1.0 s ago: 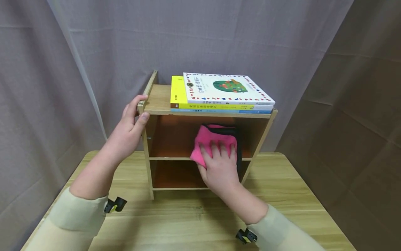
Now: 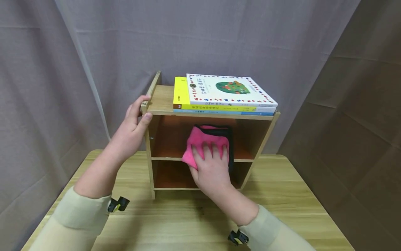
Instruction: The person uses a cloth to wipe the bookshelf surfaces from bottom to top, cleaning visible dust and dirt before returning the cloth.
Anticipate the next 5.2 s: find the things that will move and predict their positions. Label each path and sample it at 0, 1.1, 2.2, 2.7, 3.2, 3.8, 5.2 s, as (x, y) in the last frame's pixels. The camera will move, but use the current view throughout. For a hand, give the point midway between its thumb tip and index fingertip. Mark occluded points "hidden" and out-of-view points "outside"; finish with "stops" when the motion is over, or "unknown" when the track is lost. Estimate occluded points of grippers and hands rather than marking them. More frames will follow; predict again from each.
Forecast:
pink cloth with black trim: (207, 145) (193, 145) (178, 144) (174, 144) (175, 144) (179, 136) (151, 133)
right hand: (198, 154) (183, 155) (166, 157) (163, 156) (166, 155) (176, 141) (157, 133)

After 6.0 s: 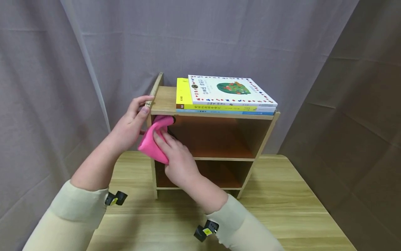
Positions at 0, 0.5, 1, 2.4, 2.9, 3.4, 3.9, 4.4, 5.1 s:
pink cloth with black trim: (154, 140) (159, 143) (164, 146) (180, 148) (192, 149) (202, 151) (215, 154) (235, 159) (256, 169)
left hand: (158, 102) (158, 103) (159, 104) (165, 154) stops
right hand: (168, 146) (169, 154) (170, 160) (184, 162) (196, 162) (211, 158) (230, 161) (249, 166) (274, 174)

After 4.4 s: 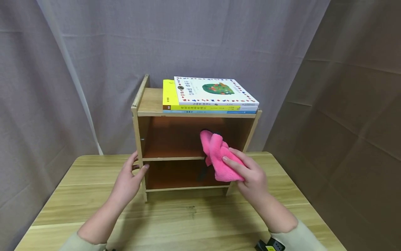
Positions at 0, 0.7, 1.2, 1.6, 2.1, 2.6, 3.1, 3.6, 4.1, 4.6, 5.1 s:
pink cloth with black trim: (222, 157) (241, 165) (254, 174) (260, 177) (263, 179) (266, 181) (254, 180) (245, 180) (240, 175) (242, 166) (246, 157)
right hand: (235, 162) (258, 169) (275, 173) (283, 176) (283, 171) (283, 171) (269, 169) (257, 166) (252, 161) (251, 154) (252, 146)

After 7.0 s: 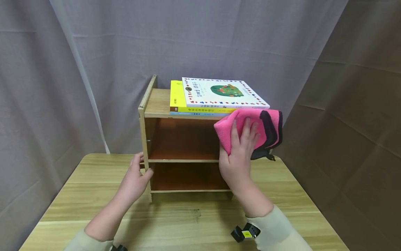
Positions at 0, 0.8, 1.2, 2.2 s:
pink cloth with black trim: (249, 131) (235, 129) (227, 128) (204, 127)
right hand: (236, 131) (218, 134) (209, 136) (186, 140)

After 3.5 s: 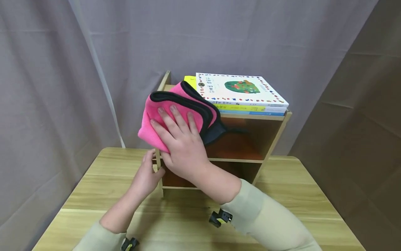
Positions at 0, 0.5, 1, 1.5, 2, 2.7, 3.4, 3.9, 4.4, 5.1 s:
pink cloth with black trim: (179, 117) (180, 117) (178, 122) (172, 132) (173, 140) (172, 142) (159, 151) (144, 144) (92, 133) (84, 134)
right hand: (164, 134) (164, 135) (165, 139) (164, 148) (164, 156) (166, 164) (158, 174) (141, 166) (107, 146) (107, 103)

